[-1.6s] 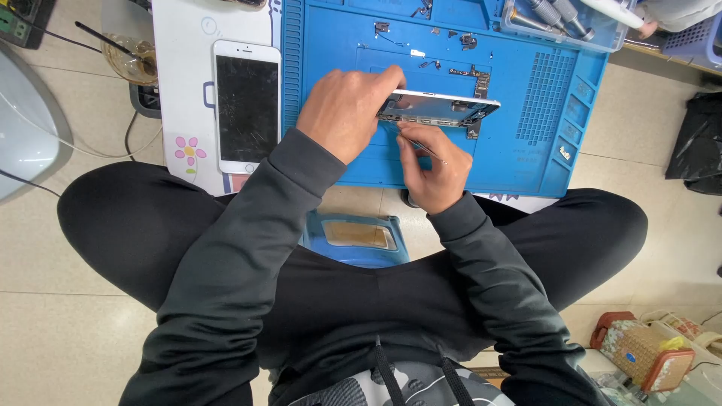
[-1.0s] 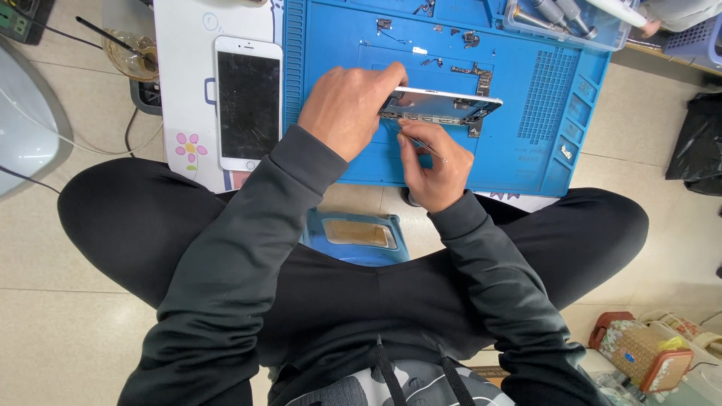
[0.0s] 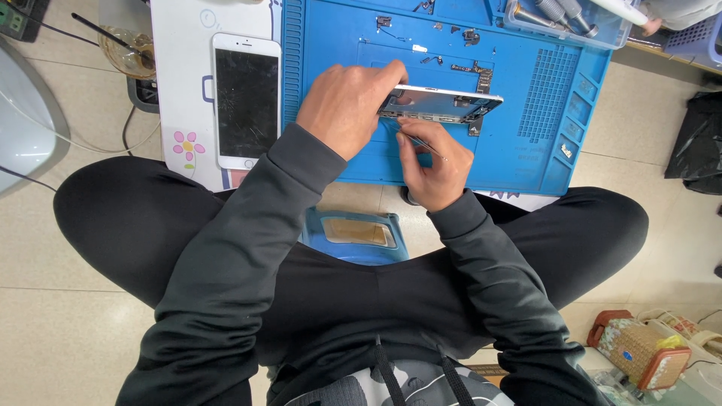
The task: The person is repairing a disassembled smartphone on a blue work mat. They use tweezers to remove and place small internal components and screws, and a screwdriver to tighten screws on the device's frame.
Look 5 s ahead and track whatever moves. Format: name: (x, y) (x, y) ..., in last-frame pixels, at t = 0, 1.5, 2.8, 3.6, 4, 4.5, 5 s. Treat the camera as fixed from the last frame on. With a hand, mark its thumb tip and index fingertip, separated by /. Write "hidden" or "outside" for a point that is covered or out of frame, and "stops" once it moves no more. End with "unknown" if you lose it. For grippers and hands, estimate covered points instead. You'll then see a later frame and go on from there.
curved metal tweezers: (422, 143) (425, 142) (426, 143) (470, 145) (435, 163) (423, 162) (423, 162)
right hand: (403, 137)/(404, 128) (403, 138)/(405, 128) (403, 139)/(406, 127) (445, 145)/(448, 143) (434, 165)/(438, 159) (582, 41)/(571, 52) (581, 17)/(582, 18)

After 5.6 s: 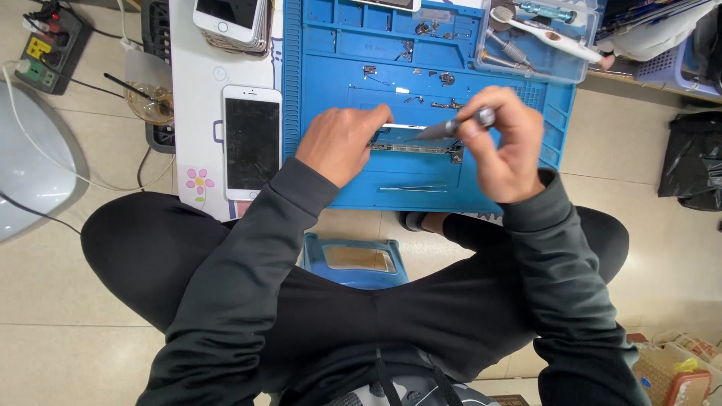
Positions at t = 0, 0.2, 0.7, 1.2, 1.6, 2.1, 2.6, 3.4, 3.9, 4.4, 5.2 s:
silver phone housing: (413, 138) (401, 137) (392, 135) (391, 134) (391, 135) (391, 135) (390, 135) (387, 136) (383, 142) stops
silver precision screwdriver: (449, 127) (420, 138) (409, 140) (410, 138) (411, 137) (411, 136) (411, 136) (405, 134) (398, 126) (390, 115) (391, 116)
left hand: (359, 147)/(383, 123) (360, 145)/(388, 118) (357, 137)/(391, 108) (356, 134)/(391, 108) (356, 134)/(392, 109) (355, 132)/(371, 130) (359, 132)/(374, 130) (359, 128)/(373, 129) (361, 134)/(382, 114) (358, 134)/(372, 115) (360, 136)/(382, 99)
right hand: (465, 121)/(461, 117) (411, 135)/(407, 138) (395, 137)/(396, 142) (399, 136)/(399, 141) (400, 135)/(398, 141) (400, 133)/(400, 138) (402, 133)/(401, 140) (391, 131)/(396, 136) (377, 122)/(387, 126) (371, 113)/(373, 113) (378, 113)/(369, 116)

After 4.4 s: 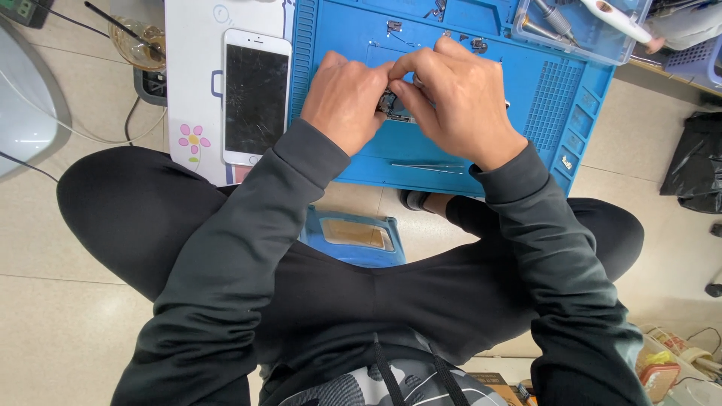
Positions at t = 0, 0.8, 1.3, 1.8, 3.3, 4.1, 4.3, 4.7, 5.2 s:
silver phone housing: (399, 107) (400, 106) (400, 107) (400, 107) (434, 107) (472, 96) (474, 95) (473, 97) (472, 103)
silver precision screwdriver: (416, 81) (418, 82) (424, 82) (421, 82) (487, 100) (450, 151) (451, 149) (447, 152) (437, 149)
left hand: (374, 101)/(392, 80) (376, 103)/(405, 62) (380, 105)/(402, 71) (381, 106)/(403, 63) (383, 109)/(402, 76) (421, 116)/(435, 74) (421, 113)/(432, 72) (422, 114)/(431, 75) (416, 117)/(431, 79)
right hand: (397, 77)/(400, 76) (406, 76)/(395, 79) (399, 80)/(398, 79) (399, 81)/(398, 77) (493, 88)/(494, 84) (432, 137)/(431, 131) (433, 133)/(434, 129) (433, 136)/(433, 132) (420, 143)/(426, 140)

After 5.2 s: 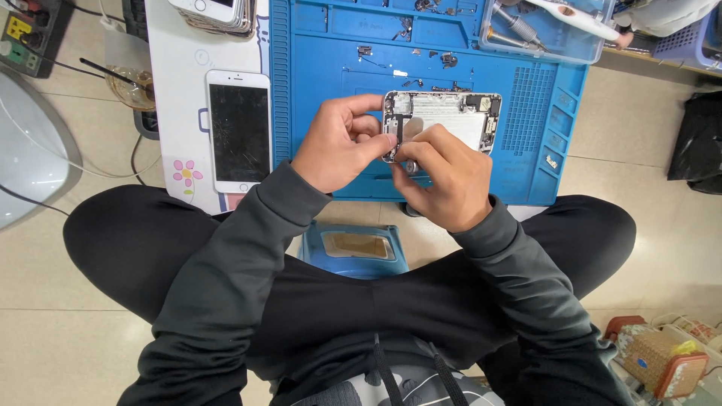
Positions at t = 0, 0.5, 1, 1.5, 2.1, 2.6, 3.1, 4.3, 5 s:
silver phone housing: (442, 118) (432, 111) (430, 112) (430, 115) (430, 114) (427, 53) (424, 51) (407, 120) (413, 123)
curved metal tweezers: (385, 178) (385, 178) (385, 178) (385, 178) (385, 178) (385, 178) (385, 178) (385, 178) (463, 167)
silver precision screwdriver: (411, 166) (411, 162) (414, 163) (412, 167) (416, 172) (658, 66) (565, 14) (544, 25) (544, 25)
left hand: (391, 136)/(401, 99) (379, 129)/(390, 91) (376, 128)/(386, 92) (372, 131)/(381, 97) (375, 130)/(381, 96) (370, 91)/(368, 54) (369, 91)/(365, 53) (350, 125)/(358, 107) (357, 127)/(364, 108)
right hand: (395, 161)/(399, 159) (402, 150)/(395, 151) (412, 151)/(399, 152) (404, 150)/(397, 154) (414, 150)/(404, 159) (720, 31)/(653, 47) (565, 11)/(569, 4) (450, 183)/(452, 178) (447, 177)/(452, 176)

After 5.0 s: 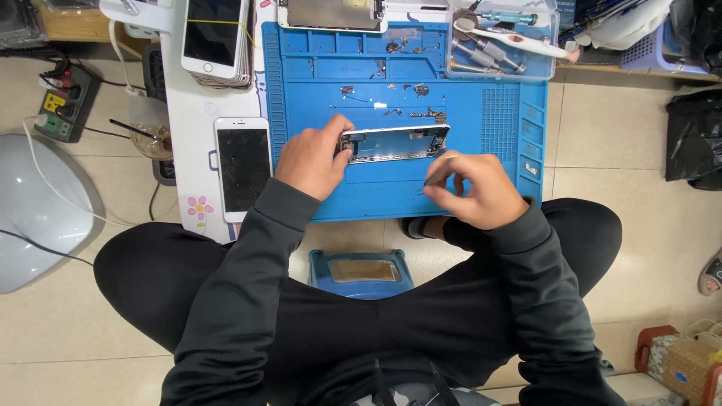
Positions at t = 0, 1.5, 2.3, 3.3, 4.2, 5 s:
silver phone housing: (394, 144) (390, 151) (396, 150) (398, 151) (398, 154) (388, 161)
curved metal tweezers: (438, 176) (452, 136) (525, 106) (519, 108) (485, 111) (433, 115)
left hand: (345, 153)/(349, 136) (345, 163)/(360, 136) (345, 160)/(359, 136) (345, 160)/(355, 142) (345, 159)/(356, 149) (351, 128)/(356, 125)
right hand: (429, 188)/(432, 186) (433, 138)/(435, 135) (504, 99)/(509, 101) (505, 105)/(508, 102) (454, 102)/(462, 105) (402, 116)/(412, 114)

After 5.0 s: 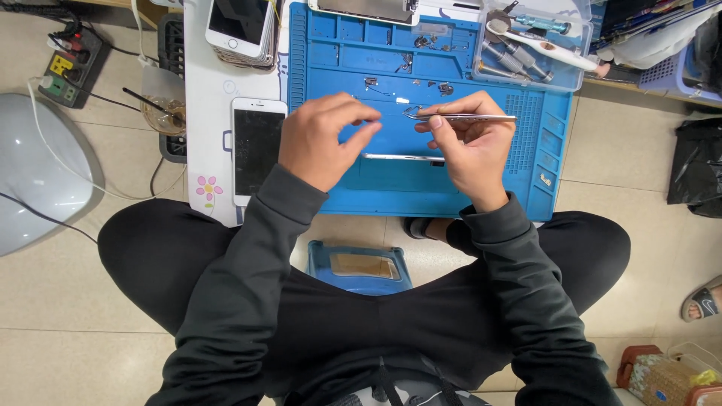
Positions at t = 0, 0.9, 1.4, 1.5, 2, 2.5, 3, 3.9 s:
curved metal tweezers: (463, 116) (457, 124) (452, 125) (451, 130) (442, 139) (439, 141) (438, 144) (436, 135)
left hand: (374, 121)/(380, 119) (390, 124)/(398, 124) (384, 122)/(389, 120) (385, 121)/(388, 118) (384, 122)/(387, 119) (385, 122)/(388, 117) (385, 123)/(388, 119) (378, 149)/(377, 130)
right hand: (430, 115)/(439, 113) (418, 126)/(426, 122) (422, 123)/(429, 121) (417, 127)/(425, 124) (413, 131)/(415, 130) (411, 133)/(411, 132) (409, 135)/(408, 136) (415, 126)/(413, 126)

